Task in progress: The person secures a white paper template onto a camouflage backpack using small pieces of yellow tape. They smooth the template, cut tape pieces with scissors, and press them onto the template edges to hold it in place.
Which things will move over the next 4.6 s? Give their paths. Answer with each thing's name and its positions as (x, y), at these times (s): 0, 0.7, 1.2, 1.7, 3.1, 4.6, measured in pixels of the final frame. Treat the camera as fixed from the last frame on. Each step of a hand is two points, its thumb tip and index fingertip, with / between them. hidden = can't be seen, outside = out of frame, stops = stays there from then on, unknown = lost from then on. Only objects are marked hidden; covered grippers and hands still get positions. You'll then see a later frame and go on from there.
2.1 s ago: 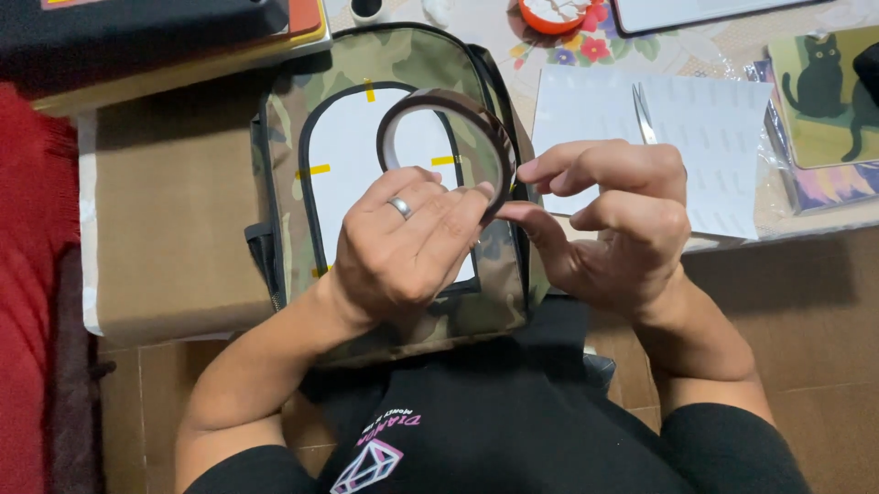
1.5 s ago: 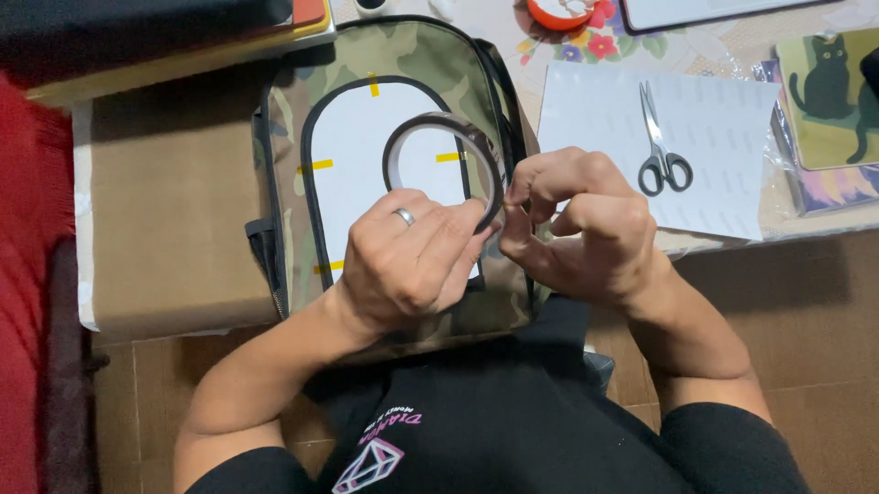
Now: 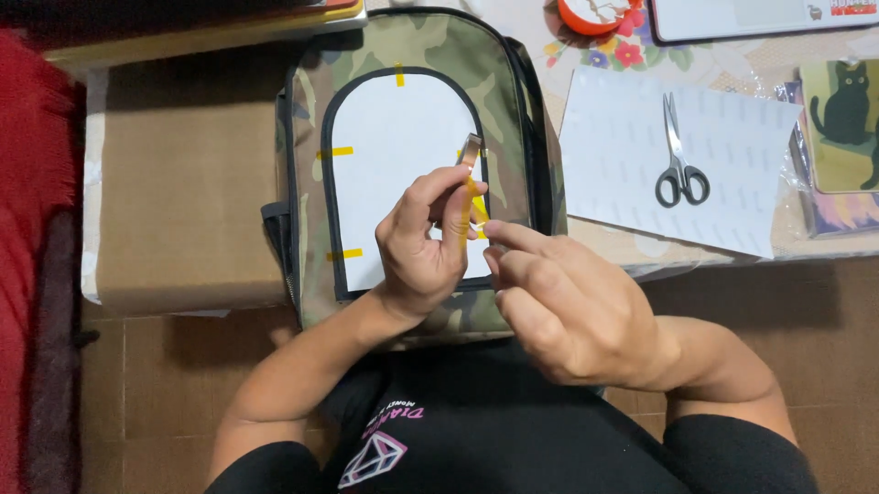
roll of amber tape: (468, 167) (450, 183) (461, 182) (472, 189) (527, 212) (532, 218)
black-handled scissors: (677, 162) (677, 162) (688, 167) (721, 161) (623, 213) (675, 166)
left hand: (464, 195)/(465, 175) (448, 163)/(457, 153) (476, 176)/(470, 153) (488, 186)/(487, 156) (537, 230)/(553, 185) (535, 250)/(553, 192)
right hand: (501, 289)/(510, 294) (669, 202)/(692, 185) (682, 201)/(702, 180) (713, 210)/(725, 172) (633, 252)/(620, 213) (566, 192)/(568, 163)

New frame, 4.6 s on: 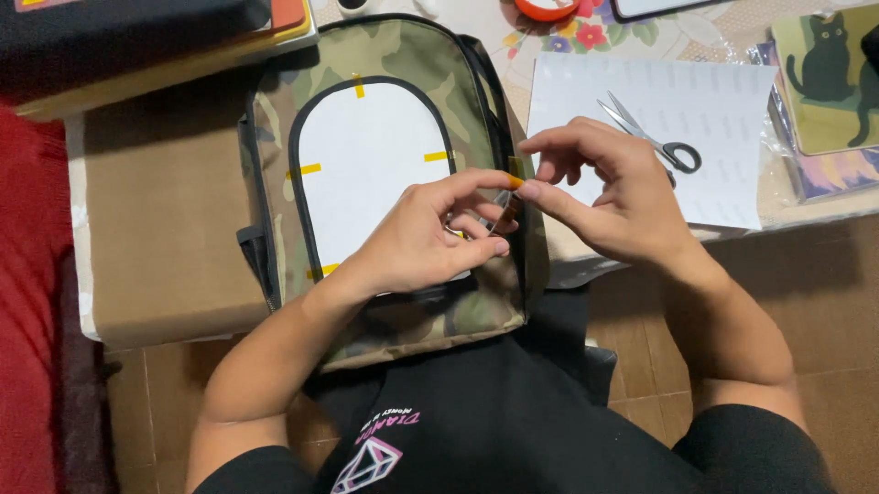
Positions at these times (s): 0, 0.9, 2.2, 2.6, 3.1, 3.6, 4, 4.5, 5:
roll of amber tape: (500, 214) (531, 55) (542, 64) stops
small piece of yellow tape: (515, 176) (617, 213) (395, 84) (400, 83) (406, 89) (408, 84) (407, 85) (410, 90) (409, 92)
left hand: (503, 247)/(516, 186) (526, 87)/(574, 64) (391, 97)/(368, 89) (394, 95)/(366, 86) (395, 94)/(370, 85) (396, 93)/(372, 82) (401, 90)/(374, 80) (398, 98)/(377, 91) (404, 98)/(373, 102)
right hand: (524, 186)/(523, 156) (625, 211)/(643, 205) (410, 91)/(402, 70) (410, 91)/(403, 75) (417, 91)/(410, 77) (416, 83)/(413, 77) (416, 83)/(415, 81) (416, 80)/(423, 80) (437, 89)/(412, 91)

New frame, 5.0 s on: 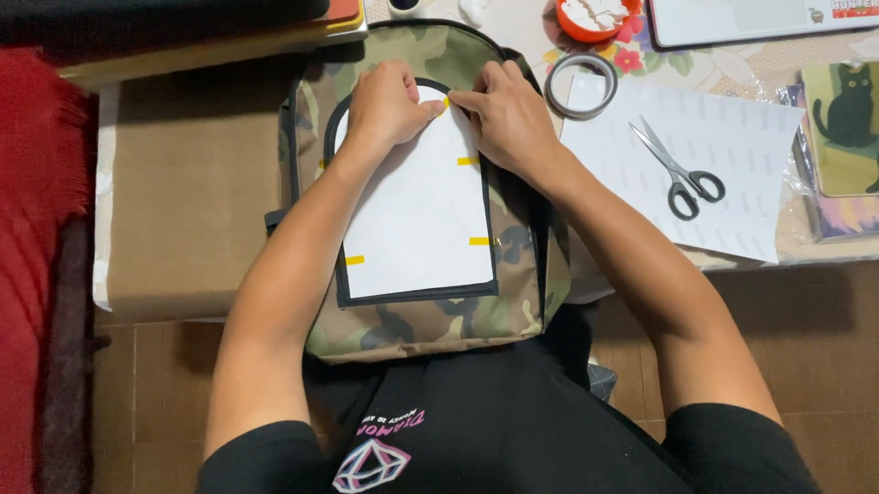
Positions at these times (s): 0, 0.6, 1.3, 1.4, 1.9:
left hand: (441, 105)/(411, 106) (437, 108)/(423, 115) (461, 151)/(441, 103) (459, 154)/(437, 110) (442, 146)/(439, 103)

